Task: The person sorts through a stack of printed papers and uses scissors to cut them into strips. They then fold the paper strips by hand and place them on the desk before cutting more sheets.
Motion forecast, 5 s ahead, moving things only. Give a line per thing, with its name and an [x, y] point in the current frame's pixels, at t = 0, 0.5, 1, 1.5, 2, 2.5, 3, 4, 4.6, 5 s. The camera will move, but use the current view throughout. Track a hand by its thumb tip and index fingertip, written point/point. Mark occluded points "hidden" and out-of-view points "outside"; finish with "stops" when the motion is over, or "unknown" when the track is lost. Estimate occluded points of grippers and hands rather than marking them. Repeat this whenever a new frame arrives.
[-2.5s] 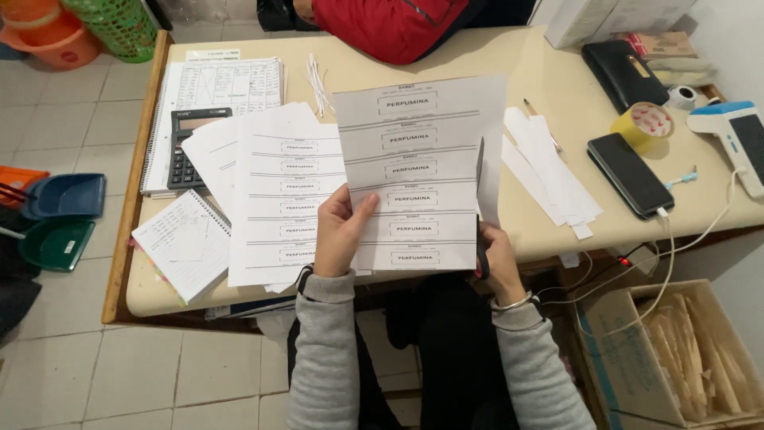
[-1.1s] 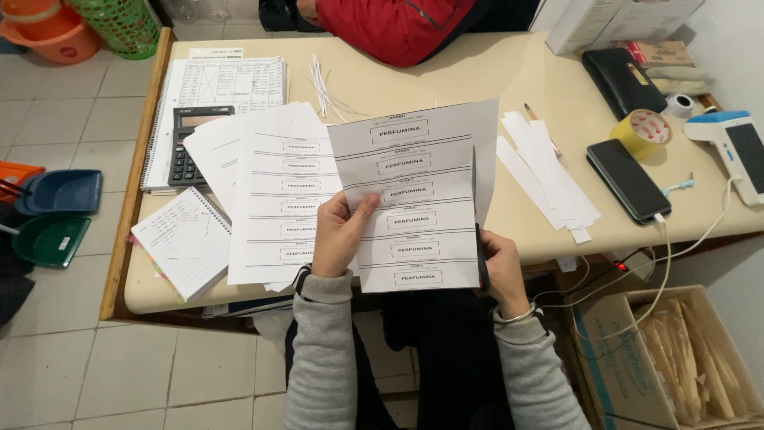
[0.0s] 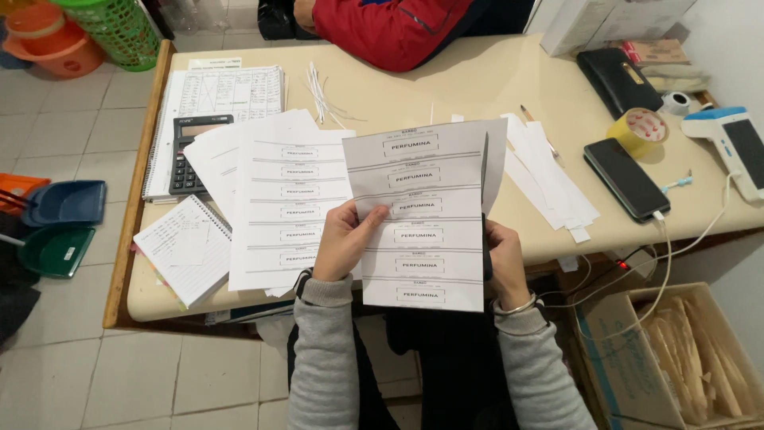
printed label sheet: [419, 217] [419, 216] [417, 213] [407, 198] [384, 182] [301, 156] [300, 157] [282, 156] stops
red and black scissors: [485, 221] [483, 228] [480, 221] [466, 205] [459, 183] [476, 176] [478, 174] [403, 197] [411, 200] [411, 200]
bundle of long white paper strips: [549, 177] [549, 177] [549, 177] [549, 177] [549, 177] [549, 177] [549, 177] [549, 177] [549, 177] [547, 161]
bundle of short white paper strips: hidden hidden hidden hidden [444, 157] [444, 157] [444, 157] [444, 157] [484, 150] hidden
left hand: [384, 211]/[386, 211] [383, 210]/[387, 207] [381, 209]/[385, 208] [377, 204]/[378, 193] [355, 195]/[350, 182] [288, 192]/[281, 183] [288, 193]/[279, 183] [276, 195]/[266, 186] [278, 195]/[271, 187] [281, 196]/[272, 188]
right hand: [460, 240]/[461, 222] [461, 236]/[462, 223] [458, 228]/[459, 217] [449, 213]/[446, 206] [451, 205]/[452, 219] [451, 201]/[454, 215] [451, 199]/[454, 203] [412, 216]/[426, 209] [458, 190]/[470, 180] [512, 178]/[554, 163]

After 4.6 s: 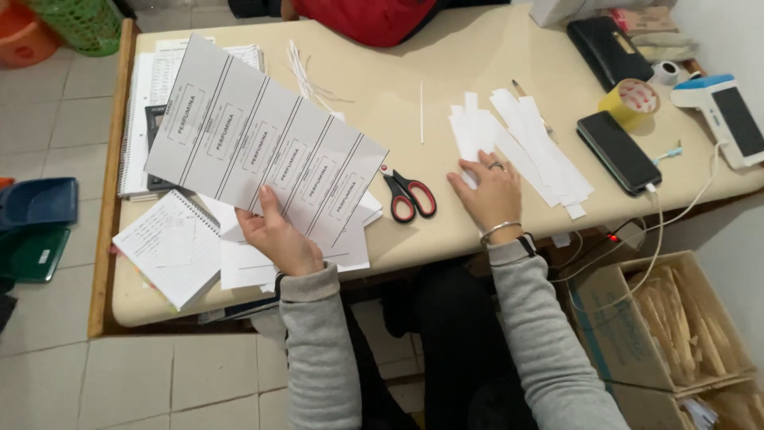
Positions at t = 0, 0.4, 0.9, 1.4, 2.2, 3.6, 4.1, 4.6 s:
printed label sheet: [265, 143] [266, 145] [267, 143] [269, 143] [274, 141] [274, 142] [273, 142] [331, 157]
bundle of long white paper strips: [543, 152] [539, 142] [518, 141] [518, 145] [513, 144] [509, 149] [515, 154] [519, 150]
left hand: [261, 190]/[252, 181] [264, 191]/[255, 183] [264, 189]/[255, 182] [264, 189]/[257, 182] [269, 187]/[259, 179] [269, 188]/[257, 176] [267, 186]/[256, 178] [306, 185]/[280, 179]
right hand: [449, 175]/[460, 164] [503, 161]/[544, 144] [514, 165]/[543, 140] [516, 187]/[549, 158] [525, 158]/[532, 142] [512, 167]/[530, 151] [513, 166]/[535, 152] [516, 157]/[531, 140]

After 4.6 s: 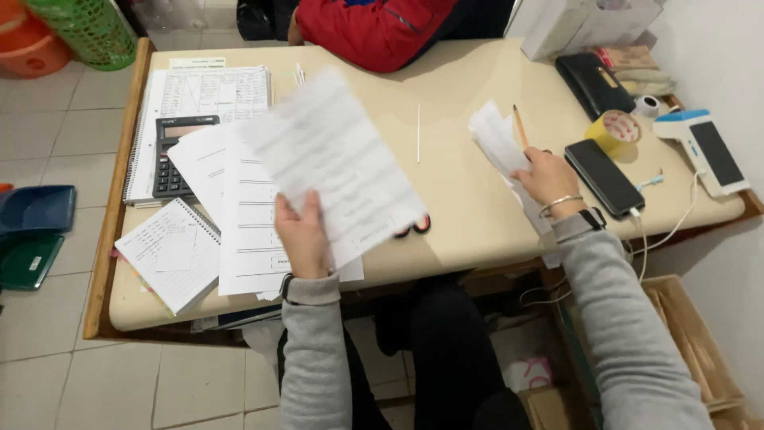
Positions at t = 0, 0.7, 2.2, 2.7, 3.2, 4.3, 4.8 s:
printed label sheet: [334, 167] [383, 190] stops
bundle of long white paper strips: [513, 167] [514, 200] [523, 202] [521, 199] [516, 195] [512, 198] [510, 195]
left hand: [310, 193]/[284, 186] [377, 202]/[352, 172] [468, 208]/[472, 190] [464, 204]/[463, 177] [459, 211]/[461, 173] [462, 211]/[470, 195] [462, 202]/[468, 194]
right hand: [510, 174]/[524, 159] [506, 202]/[519, 184] [560, 208]/[564, 203] [556, 212]/[574, 182] [557, 211]/[582, 178] [536, 209]/[542, 201] [527, 222]/[536, 199]

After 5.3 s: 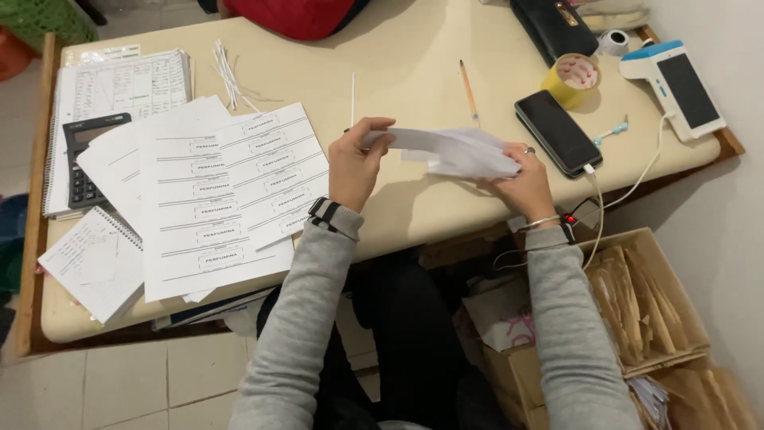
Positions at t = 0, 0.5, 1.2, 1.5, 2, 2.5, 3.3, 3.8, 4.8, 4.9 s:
bundle of long white paper strips: [444, 146] [458, 121] [485, 104] [469, 95] [451, 113] [429, 117] [462, 201] [449, 203] [441, 212] [440, 210]
left hand: [391, 137]/[391, 123] [382, 112]/[385, 109] [393, 84]/[396, 81] [397, 91]/[400, 86] [400, 99]/[404, 96] [388, 115]/[390, 108] [378, 216]/[384, 205] [382, 221]/[385, 200] [379, 232]/[374, 203] [379, 229]/[377, 203]
right hand: [478, 178]/[496, 155] [482, 173]/[498, 158] [474, 175]/[490, 154] [483, 164]/[488, 156] [481, 132]/[478, 133] [454, 181]/[461, 168] [497, 202]/[507, 193] [486, 213]/[512, 187] [488, 216]/[507, 188] [488, 214]/[505, 188]

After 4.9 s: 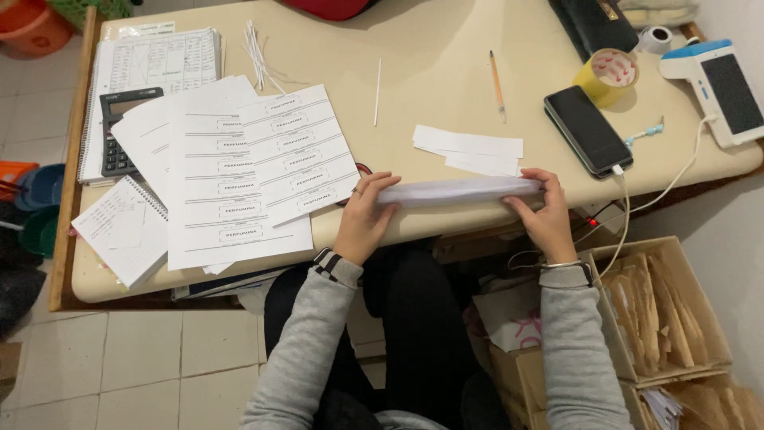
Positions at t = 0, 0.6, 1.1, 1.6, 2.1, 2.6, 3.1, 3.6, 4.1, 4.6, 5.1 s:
bundle of long white paper strips: [458, 191] [466, 191] [464, 187] [444, 200] [465, 180] [447, 184] [449, 197] [546, 118] [543, 142] stops
bundle of short white paper strips: [470, 150] [470, 150] [470, 150] [479, 147] [473, 144] [473, 144] [473, 144] [478, 156] [493, 178] [489, 179] [473, 175]
left hand: [396, 207]/[396, 180] [401, 195]/[401, 180] [398, 186]/[396, 182] [424, 127]/[421, 121] [409, 191]/[429, 172] [422, 194]/[449, 164] [430, 205]/[460, 178] [492, 180]/[480, 135] [469, 175]/[473, 171] [470, 179]/[486, 165] [466, 179]/[488, 152]
right hand: [506, 199]/[526, 174] [507, 196]/[519, 185] [504, 196]/[520, 182] [515, 196]/[515, 192] [511, 188]/[537, 160] [501, 185]/[550, 155] [487, 201]/[478, 181] [563, 156]/[572, 147] [506, 191]/[507, 174] [495, 187]/[551, 165] [494, 187]/[542, 162]

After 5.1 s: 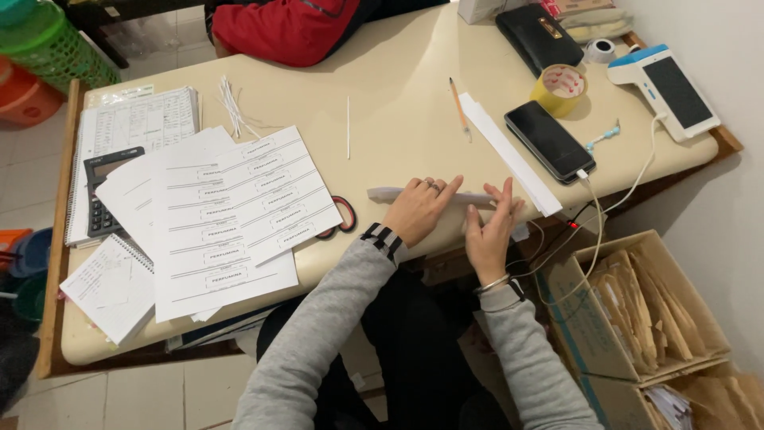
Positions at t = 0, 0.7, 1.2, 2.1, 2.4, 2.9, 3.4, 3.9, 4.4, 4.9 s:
printed label sheet: [277, 195] [277, 195] [277, 195] [298, 104] [248, 121] [159, 137] [181, 136] [309, 179] [318, 263] [253, 253]
red and black scissors: [339, 216] [339, 216] [339, 216] [339, 216] [322, 203] [328, 204] [353, 167] [455, 174] [466, 235] [439, 278]
bundle of short white paper strips: [448, 197] [490, 165] [480, 173] stops
left hand: [440, 202]/[457, 174] [389, 198]/[399, 173] [270, 204]/[245, 188] [254, 184]/[228, 171] [257, 186]/[256, 182] [193, 196]/[184, 193] [184, 196]/[185, 194] [259, 220]/[261, 206] [252, 329]/[269, 308] [223, 321]/[238, 307]
right hand: [469, 207]/[510, 178] [503, 196]/[517, 184] [339, 223]/[344, 216] [326, 171]/[335, 166] [293, 214]/[306, 194] [324, 223]/[340, 214] [339, 202]/[341, 194] [397, 209]/[404, 206] [406, 277]/[406, 267] [404, 323]/[407, 301]

